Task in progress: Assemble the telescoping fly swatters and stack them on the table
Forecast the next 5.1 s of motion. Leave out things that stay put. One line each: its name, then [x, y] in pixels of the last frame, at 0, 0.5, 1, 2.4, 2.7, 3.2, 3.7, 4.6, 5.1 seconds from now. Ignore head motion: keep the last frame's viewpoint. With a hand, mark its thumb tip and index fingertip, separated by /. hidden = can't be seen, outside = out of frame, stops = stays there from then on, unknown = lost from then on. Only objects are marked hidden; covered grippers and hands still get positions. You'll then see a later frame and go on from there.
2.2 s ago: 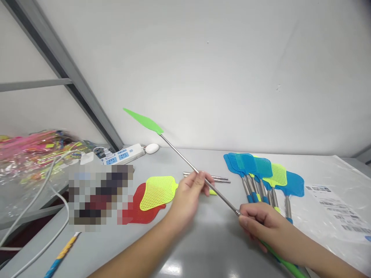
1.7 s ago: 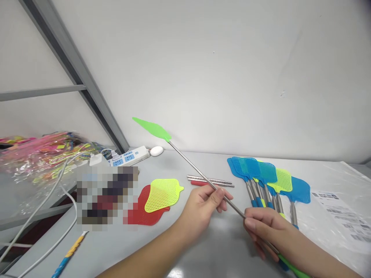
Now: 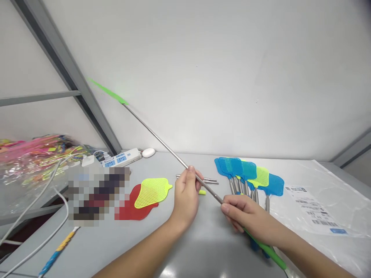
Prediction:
green telescoping fly swatter: [190, 171] [201, 151] [153, 183] [155, 170] [157, 180] [153, 181] [150, 174] [153, 177] [149, 190]
left hand: [193, 166]/[202, 180] [205, 148]/[214, 165] [201, 198]/[187, 215] [175, 168]/[175, 185] [190, 183]/[187, 199] [177, 180]/[178, 196] [143, 164]/[159, 180] [167, 172]/[172, 190] [184, 187]/[183, 202]
right hand: [221, 204]/[233, 222] [231, 194]/[242, 212] [215, 223]/[229, 233] [229, 193]/[234, 199] [226, 200]/[231, 206] [225, 202]/[230, 207] [228, 199]/[235, 206] [229, 197]/[240, 205] [228, 202]/[238, 210]

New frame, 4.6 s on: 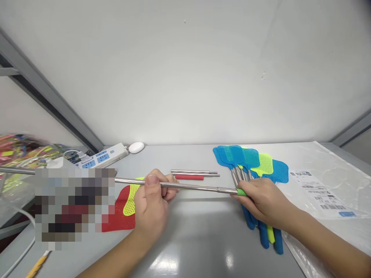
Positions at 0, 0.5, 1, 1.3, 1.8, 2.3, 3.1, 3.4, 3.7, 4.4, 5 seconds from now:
green telescoping fly swatter: [136, 182] [133, 200] [150, 174] [166, 165] [174, 174] [196, 186] [239, 166] [265, 158] [275, 151] [269, 173] [262, 179]
left hand: [154, 176]/[165, 197] [179, 193]/[180, 209] [100, 157]/[129, 174] [73, 155]/[102, 155] [116, 160]/[141, 164] [167, 171]/[194, 168] [223, 141]/[244, 155] [246, 139]/[258, 156] [235, 209]/[243, 198] [274, 257]/[261, 188] [278, 259]/[267, 187]
right hand: [235, 194]/[247, 201] [234, 200]/[245, 207] [246, 180]/[257, 187] [248, 174]/[259, 180] [241, 182]/[256, 187] [227, 195]/[241, 203] [235, 184]/[243, 203] [249, 169]/[243, 189] [261, 152]/[264, 174] [260, 173]/[269, 187] [258, 184]/[265, 194]

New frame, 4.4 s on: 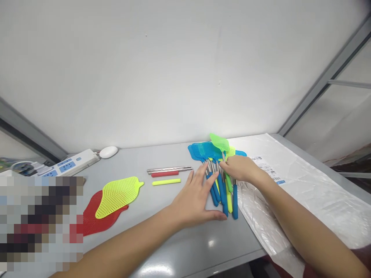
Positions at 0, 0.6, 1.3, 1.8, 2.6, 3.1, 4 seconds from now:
green telescoping fly swatter: [225, 161] [221, 168] [226, 172] stops
left hand: [228, 223]/[221, 174] [232, 224]/[226, 172] [230, 211]/[227, 174] [240, 220]/[232, 179] unknown
right hand: [223, 163]/[230, 173] [222, 172]/[228, 179] [226, 170]/[229, 176] [221, 160]/[230, 169] [221, 145]/[225, 141] [221, 146]/[228, 143] [223, 147]/[228, 142]

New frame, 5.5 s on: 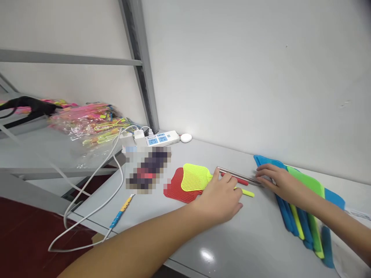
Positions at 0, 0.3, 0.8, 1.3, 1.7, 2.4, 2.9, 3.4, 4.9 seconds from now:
yellow handle grip: [244, 192] [246, 196] [255, 199] [238, 176] [240, 180] [264, 192] [242, 201] [251, 209] [266, 209]
telescoping metal rod: [238, 175] [236, 173] [262, 162] [277, 188] [270, 189] [271, 199] [262, 206] [264, 213] [286, 200]
left hand: [243, 205]/[235, 195] [247, 210]/[242, 198] [248, 202]/[243, 201] [235, 168]/[224, 179] [236, 172]/[226, 183] [263, 203]/[266, 183] [229, 162]/[250, 173] [235, 170]/[258, 183] [257, 221]/[248, 221]
right hand: [258, 180]/[255, 180] [243, 176]/[245, 177] [271, 170]/[272, 172] [287, 194]/[290, 193] [284, 193]/[288, 197] [273, 201]/[273, 201] [268, 207]/[265, 208] [267, 213]/[270, 224] [279, 201]/[270, 192]

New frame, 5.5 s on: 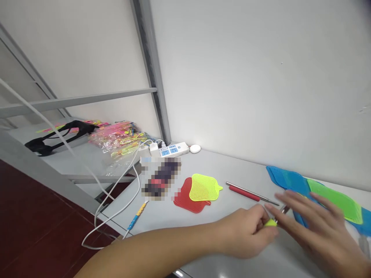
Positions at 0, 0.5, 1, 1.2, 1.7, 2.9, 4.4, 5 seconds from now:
yellow handle grip: [268, 224] [199, 160] [206, 163] [219, 180] [246, 236] [255, 231] [241, 221] [237, 220]
telescoping metal rod: [283, 211] [191, 138] [203, 142] [221, 155] [272, 217] [281, 212] [271, 213] [267, 219]
yellow mesh swatter head: [205, 188] [204, 190] [214, 191] [262, 196] hidden [322, 192] [318, 198] [332, 217]
left hand: [281, 231]/[267, 229] [196, 144]/[197, 149] [206, 148]/[207, 152] [222, 159]/[225, 168] [269, 220]/[265, 233] [279, 213]/[273, 229] [270, 209]/[265, 227] [268, 216]/[263, 231]
right hand: [290, 225]/[271, 208] [206, 204]/[205, 179] [224, 198]/[217, 200] [274, 195]/[276, 196] unknown

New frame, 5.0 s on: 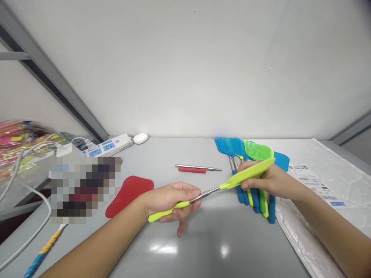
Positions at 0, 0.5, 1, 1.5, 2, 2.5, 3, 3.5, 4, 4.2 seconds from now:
yellow handle grip: [169, 212] hidden hidden hidden [163, 182] [163, 184] [164, 175] hidden hidden hidden
telescoping metal rod: [200, 197] [201, 187] [200, 175] [202, 179] [203, 178] [202, 178] [201, 173] [205, 173] [206, 172] [208, 171]
yellow mesh swatter head: [249, 173] [238, 172] [238, 169] [239, 172] [239, 171] [238, 170] [237, 169] [241, 164] [251, 159] [254, 158]
left hand: [202, 193]/[196, 210] [197, 190]/[188, 203] [193, 179]/[188, 181] [196, 182]/[190, 186] [198, 178]/[192, 181] [197, 180]/[193, 182] [195, 175]/[193, 174] [200, 177]/[194, 177] stops
right hand: [240, 184]/[239, 184] [234, 182]/[237, 185] [234, 175]/[235, 183] [234, 179]/[236, 185] [232, 177]/[232, 183] [232, 176]/[237, 184] [231, 174]/[231, 180] [239, 168]/[241, 177] [248, 165]/[252, 175] [250, 163]/[250, 170]

